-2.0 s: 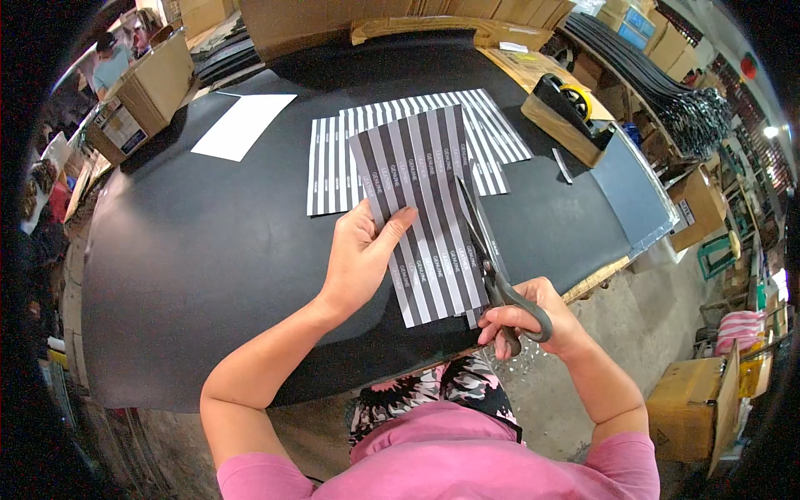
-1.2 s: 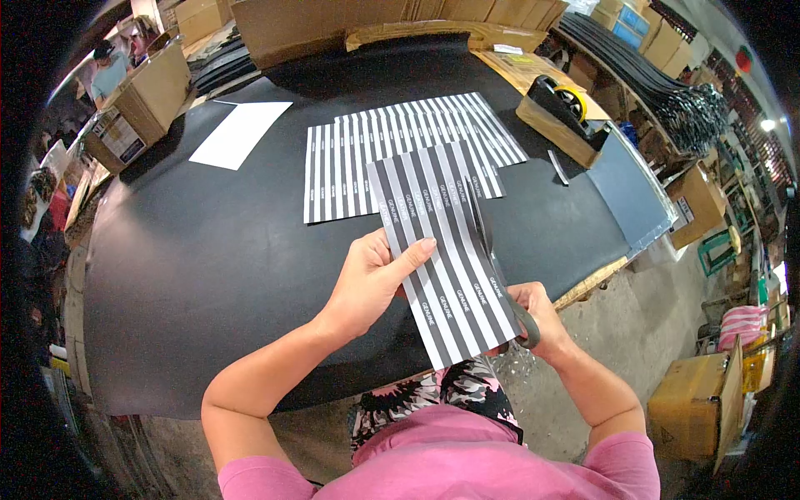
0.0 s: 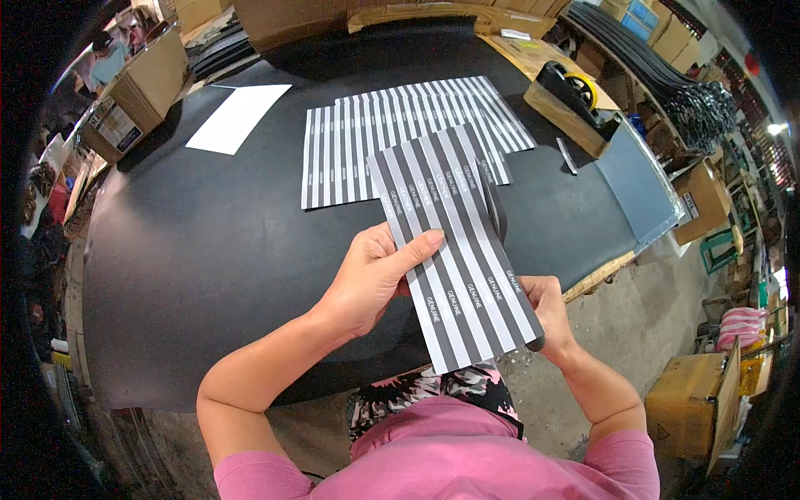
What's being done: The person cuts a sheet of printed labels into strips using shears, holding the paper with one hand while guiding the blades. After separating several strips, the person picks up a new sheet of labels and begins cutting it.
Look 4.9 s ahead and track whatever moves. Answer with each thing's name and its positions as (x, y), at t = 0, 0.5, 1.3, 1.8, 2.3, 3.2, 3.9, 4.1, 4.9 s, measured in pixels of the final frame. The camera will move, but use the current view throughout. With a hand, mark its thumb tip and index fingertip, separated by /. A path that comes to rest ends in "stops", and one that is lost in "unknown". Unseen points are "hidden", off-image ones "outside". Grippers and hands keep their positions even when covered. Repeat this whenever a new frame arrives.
black and white striped label sheet: (451, 244) (449, 244) (448, 244) (449, 243) (459, 258) (457, 249) (463, 264) (464, 263) (398, 207)
large dark shears: (502, 247) (496, 227) (491, 219) (489, 208) (507, 243) (498, 230) (498, 230) (495, 221) (524, 236)
left hand: (437, 234)/(445, 235) (437, 234)/(445, 234) (436, 234)/(444, 236) (438, 236)/(444, 234) (438, 236)/(446, 238) (434, 232)/(442, 233) (437, 238)/(446, 243) (440, 244)/(449, 245) (379, 183)/(383, 198)
right hand: (488, 311)/(490, 304) (489, 308)/(496, 308) (490, 302)/(499, 312) (492, 304)/(496, 310) (490, 291)/(493, 296) (480, 273)/(486, 286) (483, 272)/(488, 284) (480, 262)/(483, 276) (509, 259)/(513, 282)

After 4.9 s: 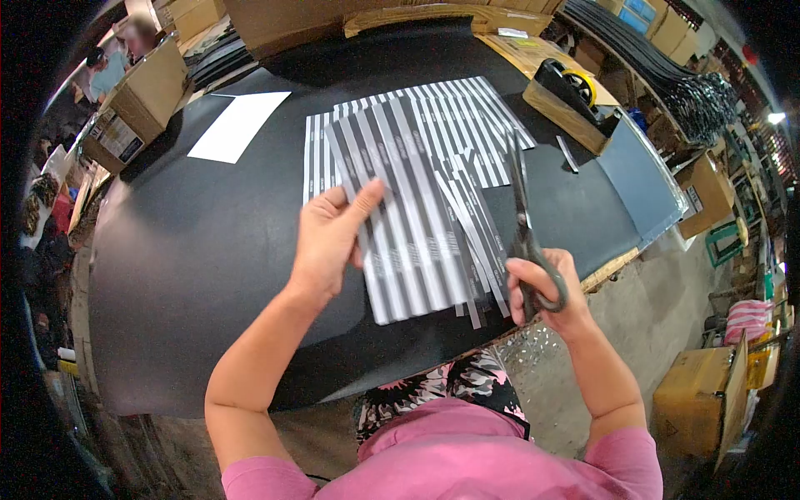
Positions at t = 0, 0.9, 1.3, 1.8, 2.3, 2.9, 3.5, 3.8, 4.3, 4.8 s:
black and white striped label sheet: (398, 212) (405, 189) (412, 197) (413, 200) (414, 200) (412, 201) (409, 201) (409, 201) (410, 202) (419, 211)
large dark shears: (525, 237) (503, 328) (500, 323) (503, 322) (503, 319) (506, 320) (506, 319) (506, 319) (506, 318) (505, 309)
left hand: (378, 189)/(382, 203) (391, 207)/(379, 205) (400, 215)/(390, 208) (403, 218)/(394, 213) (403, 218)/(396, 214) (403, 220)/(396, 219) (406, 218)/(395, 219) (403, 220)/(395, 220) (404, 219)/(396, 220) (411, 219)/(408, 230)
right hand: (511, 262)/(515, 284) (486, 370)/(498, 368) (486, 368)/(497, 363) (488, 366)/(497, 361) (489, 365)/(497, 360) (489, 357)/(504, 363) (492, 353)/(507, 365) (492, 351)/(507, 367) (494, 348)/(509, 366) (492, 349)/(506, 357)

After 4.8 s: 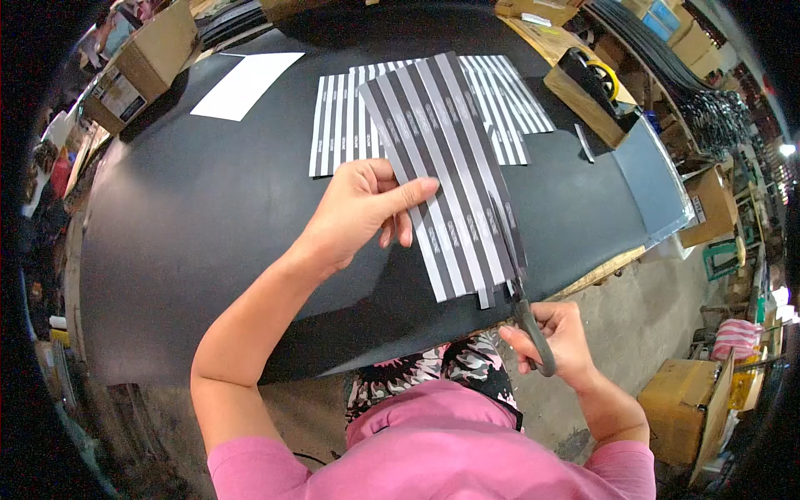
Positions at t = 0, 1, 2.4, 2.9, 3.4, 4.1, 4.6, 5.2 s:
black and white striped label sheet: (441, 176) (447, 184) (448, 187) (448, 189) (443, 206) (449, 212) (453, 219) (454, 219)
large dark shears: (518, 290) (517, 268) (516, 263) (517, 264) (512, 259) (509, 249) (508, 241) (511, 242)
left hand: (433, 183)/(427, 196) (440, 194)/(431, 210) (436, 192)/(436, 206) (437, 194)/(437, 207) (436, 174)/(431, 204) (449, 188)/(446, 206) (444, 188)/(447, 208) (449, 191)/(447, 215)
right hand: (501, 331)/(514, 341) (502, 307)/(511, 319) (505, 307)/(517, 321) (506, 307)/(517, 323) (497, 315)/(507, 325) (494, 311)/(501, 314) (492, 309)/(501, 309) (498, 313)/(500, 304)

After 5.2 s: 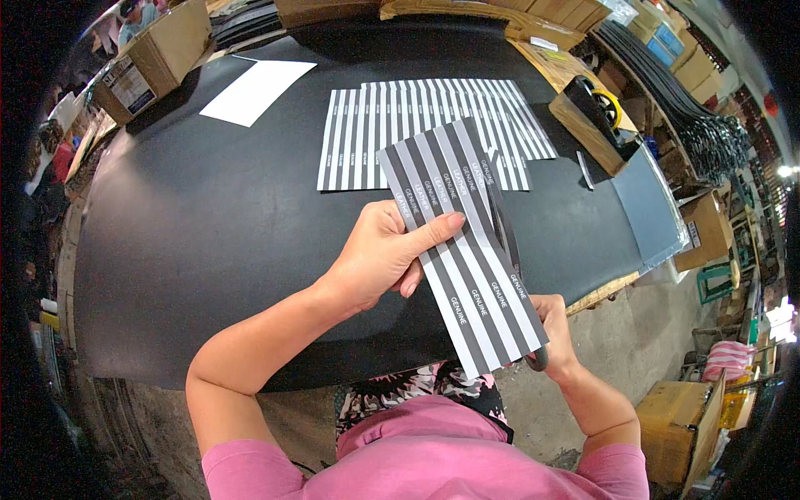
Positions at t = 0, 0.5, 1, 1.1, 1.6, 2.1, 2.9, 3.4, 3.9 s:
black and white striped label sheet: (461, 244) (459, 246) (460, 248) (460, 248) (462, 249) (465, 251) (471, 266) stops
large dark shears: (511, 266) (508, 267) (509, 268) (508, 269) (509, 267) (508, 263) (506, 246) stops
right hand: (496, 333)/(498, 325) (497, 332)/(499, 327) (497, 332)/(503, 333) (497, 333)/(504, 336) (501, 324)/(500, 334) (501, 331)/(507, 340) (490, 311)/(492, 308) (489, 312)/(488, 304) (490, 313)/(487, 303)

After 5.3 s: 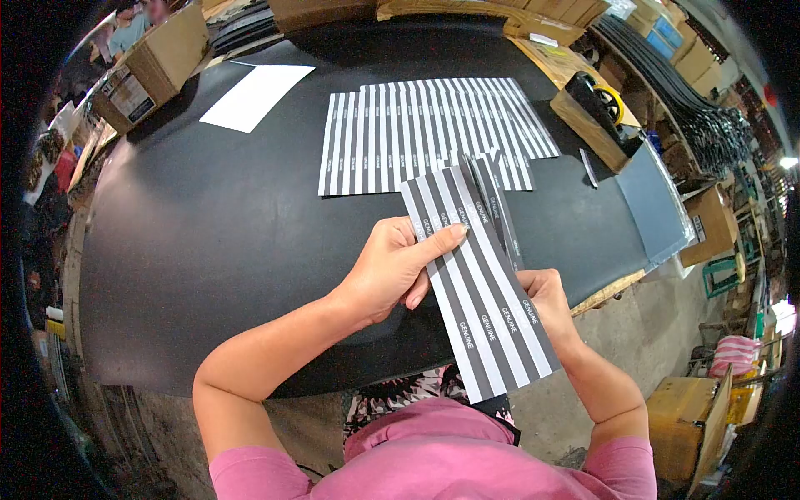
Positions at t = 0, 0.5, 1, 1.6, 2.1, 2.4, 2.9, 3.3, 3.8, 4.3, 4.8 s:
black and white striped label sheet: (476, 280) (475, 278) (461, 265) (447, 183) (457, 205) stops
large dark shears: (499, 239) (499, 237) (515, 263) (537, 320) (509, 338) (507, 336) stops
left hand: (459, 228)/(461, 254) (457, 226)/(460, 251) (459, 223)/(450, 241) (454, 217)/(448, 220) (463, 232)/(467, 226) (465, 234)/(469, 229) (466, 236)/(469, 231) stops
right hand: (488, 294)/(492, 305) (487, 291)/(492, 305) (496, 307)/(493, 313) (513, 362)/(510, 359) (486, 382)/(493, 378) (486, 379)/(493, 376) (488, 377)/(495, 374) (486, 378)/(495, 374) (486, 375)/(497, 373) (487, 369)/(501, 376) (490, 361)/(505, 378)

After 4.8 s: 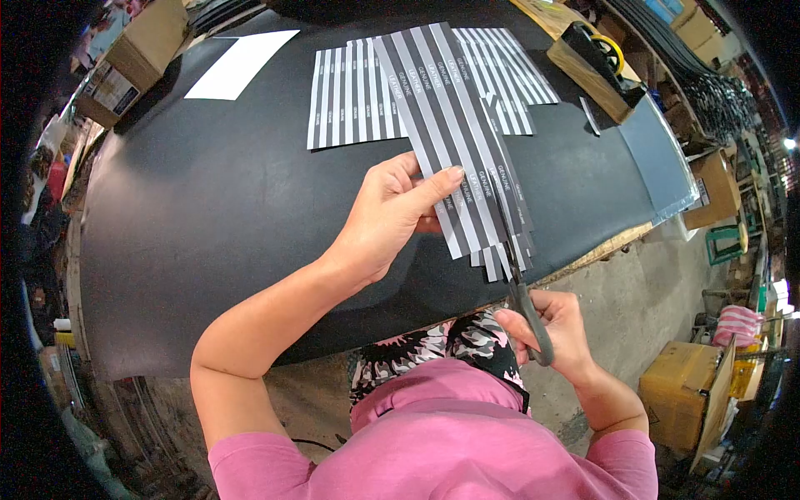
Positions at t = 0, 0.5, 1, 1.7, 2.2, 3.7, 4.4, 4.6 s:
black and white striped label sheet: (449, 141) (448, 143) (464, 152) (457, 147) (458, 149) (442, 157) (458, 177) (458, 178)
large dark shears: (518, 279) (517, 278) (523, 258) (519, 245) (519, 246) (509, 246) (511, 234) (511, 235)
left hand: (457, 171)/(463, 173) (457, 172)/(464, 175) (471, 185)/(475, 188) (471, 182)/(474, 184) (473, 182)/(476, 185) (441, 141)/(442, 153) (453, 160)/(459, 171) (454, 161)/(460, 172)
right hand: (497, 313)/(513, 332) (500, 311)/(513, 331) (500, 300)/(513, 313) (499, 286)/(512, 304) (500, 286)/(511, 304) (498, 290)/(511, 307) (497, 289)/(503, 296) (498, 288)/(502, 297)

